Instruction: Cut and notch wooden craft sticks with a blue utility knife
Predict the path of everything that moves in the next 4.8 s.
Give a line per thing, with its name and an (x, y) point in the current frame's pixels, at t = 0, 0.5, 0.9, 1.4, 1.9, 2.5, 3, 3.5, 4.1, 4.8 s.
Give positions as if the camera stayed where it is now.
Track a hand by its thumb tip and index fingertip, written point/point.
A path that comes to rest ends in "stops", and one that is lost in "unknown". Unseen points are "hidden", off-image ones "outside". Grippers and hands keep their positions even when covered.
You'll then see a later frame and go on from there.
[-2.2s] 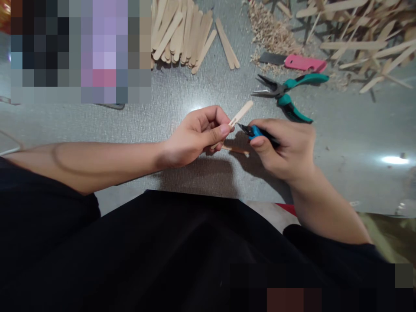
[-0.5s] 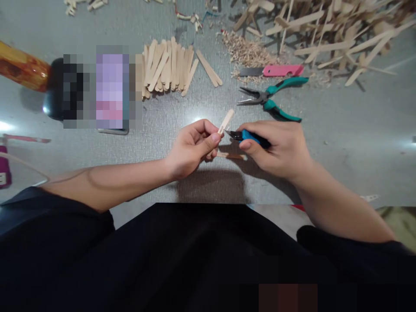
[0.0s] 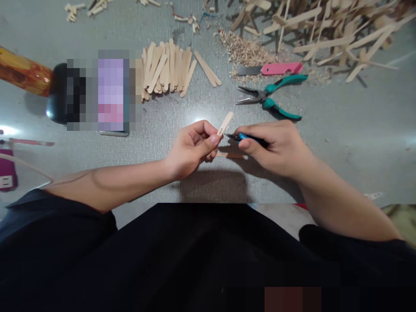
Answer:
notched wooden craft stick: (224, 125) (221, 132) (222, 125) (225, 126) (224, 138) (223, 135) (222, 126) (226, 129) (226, 134) (229, 139)
blue utility knife: (251, 140) (246, 145) (249, 137) (250, 140) (248, 148) (248, 147) (256, 137) (251, 143) (249, 145) (250, 147)
left hand: (226, 142)/(211, 142) (232, 153)/(208, 146) (228, 141)/(210, 142) (229, 144)/(212, 142) (231, 158)/(208, 150) (229, 157)/(207, 149) (228, 147)/(211, 143) (230, 148)/(212, 145) (240, 154)/(213, 148) (238, 159)/(215, 151)
right hand: (232, 148)/(242, 152) (228, 155)/(233, 157) (228, 153)/(233, 134) (235, 147)/(236, 146) (233, 163)/(234, 159) (228, 164)/(230, 151) (233, 153)/(237, 132) (235, 153)/(236, 146) (231, 157)/(230, 145) (238, 160)/(238, 150)

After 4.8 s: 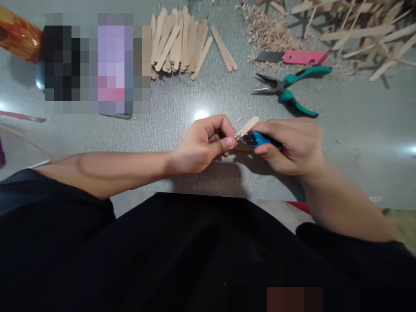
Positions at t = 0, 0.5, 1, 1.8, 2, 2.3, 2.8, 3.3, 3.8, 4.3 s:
notched wooden craft stick: (245, 129) (248, 140) (245, 135) (242, 129) (242, 128) (242, 130) (243, 138) (244, 129) (242, 132) (241, 136)
left hand: (256, 151)/(225, 142) (259, 156)/(230, 151) (254, 149)/(227, 143) (252, 150)/(226, 141) (252, 150)/(225, 141) (254, 152)/(227, 144) (258, 159)/(226, 149) (257, 152)/(227, 143) (257, 155)/(225, 145) (258, 158)/(224, 146)

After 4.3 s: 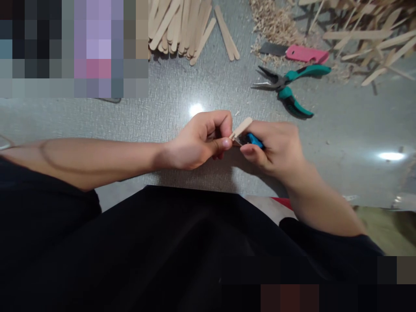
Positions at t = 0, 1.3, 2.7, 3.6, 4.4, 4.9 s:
notched wooden craft stick: (239, 129) (229, 107) (256, 113) (254, 114) (257, 113) (262, 125)
blue utility knife: (256, 141) (273, 140) (260, 133) (257, 133) (264, 131) (263, 137)
left hand: (256, 152)/(220, 140) (249, 131)/(235, 125) (251, 127)/(224, 129) (252, 130)/(221, 131) (258, 129)/(225, 129) (254, 140)/(227, 132)
right hand: (238, 149)/(245, 147) (236, 135)/(242, 131) (240, 149)/(247, 139) (237, 150)/(244, 138) (244, 146)/(247, 135) (244, 154)/(237, 141)

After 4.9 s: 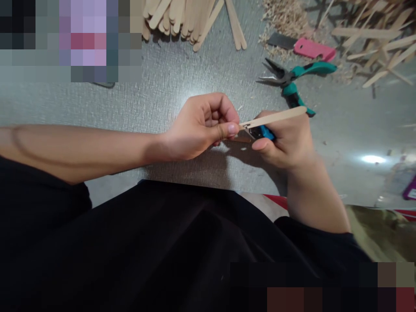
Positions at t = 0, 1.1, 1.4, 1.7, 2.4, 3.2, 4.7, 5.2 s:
notched wooden craft stick: (270, 120) (270, 151) (269, 156) (272, 149) (270, 149) (264, 128) (266, 100) (256, 87)
blue utility knife: (267, 133) (267, 143) (266, 147) (265, 142) (266, 142) (260, 140) (273, 125) (271, 117)
left hand: (263, 135)/(230, 126) (263, 148)/(233, 138) (256, 153)/(232, 142) (262, 151)/(231, 140) (257, 141)/(234, 143) (264, 134)/(224, 134) (249, 113)/(234, 124) (248, 100)/(226, 113)
right hand: (248, 151)/(238, 137) (249, 164)/(255, 153) (257, 174)/(256, 158) (258, 174)/(261, 157) (241, 161)/(255, 149) (238, 138)/(238, 138) (247, 126)/(252, 121) (284, 98)/(287, 74)

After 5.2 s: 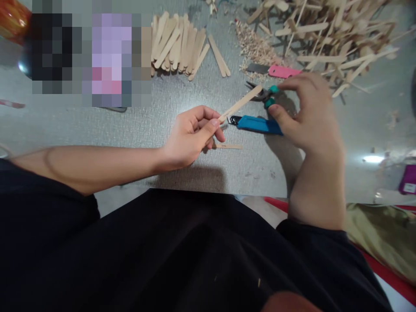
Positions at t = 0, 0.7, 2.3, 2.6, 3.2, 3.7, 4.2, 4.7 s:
notched wooden craft stick: (239, 105) (177, 20) hidden (126, 27) outside outside (230, 106) (234, 118)
green-handled pliers: (271, 95) (296, 80) (290, 83) (290, 83) (333, 64) hidden (349, 111) (258, 136)
left hand: (233, 115)/(219, 125) (163, 19)/(149, 36) unknown
right hand: (267, 110)/(266, 92) (281, 91)/(276, 81) (271, 99)/(290, 98) (271, 99)/(287, 101) (314, 75)/(310, 83) outside/(386, 118) unknown

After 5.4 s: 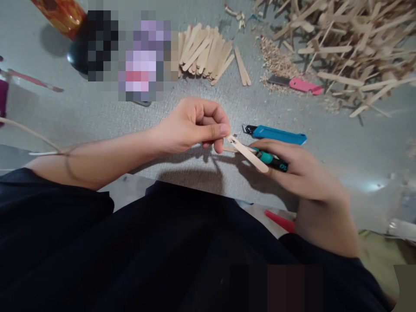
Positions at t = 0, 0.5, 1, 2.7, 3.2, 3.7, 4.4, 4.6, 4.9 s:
notched wooden craft stick: (247, 153) (250, 152) (242, 154) (238, 122) (247, 121) (246, 133) (244, 140) stops
green-handled pliers: (264, 157) (265, 157) (262, 158) (267, 142) (259, 145) (258, 148) (258, 153) stops
left hand: (247, 140)/(222, 137) (245, 142)/(222, 135) (239, 141)/(221, 131) (220, 100)/(218, 96) (243, 108)/(223, 114) (253, 112)/(222, 122) (249, 120)/(223, 129) (249, 123)/(225, 130) (241, 120)/(224, 129)
right hand: (253, 165)/(242, 154) (251, 166)/(242, 154) (253, 164)/(245, 158) (255, 151)/(252, 138) (247, 155)/(243, 145) (248, 158)/(244, 149) (249, 161)/(245, 155) stops

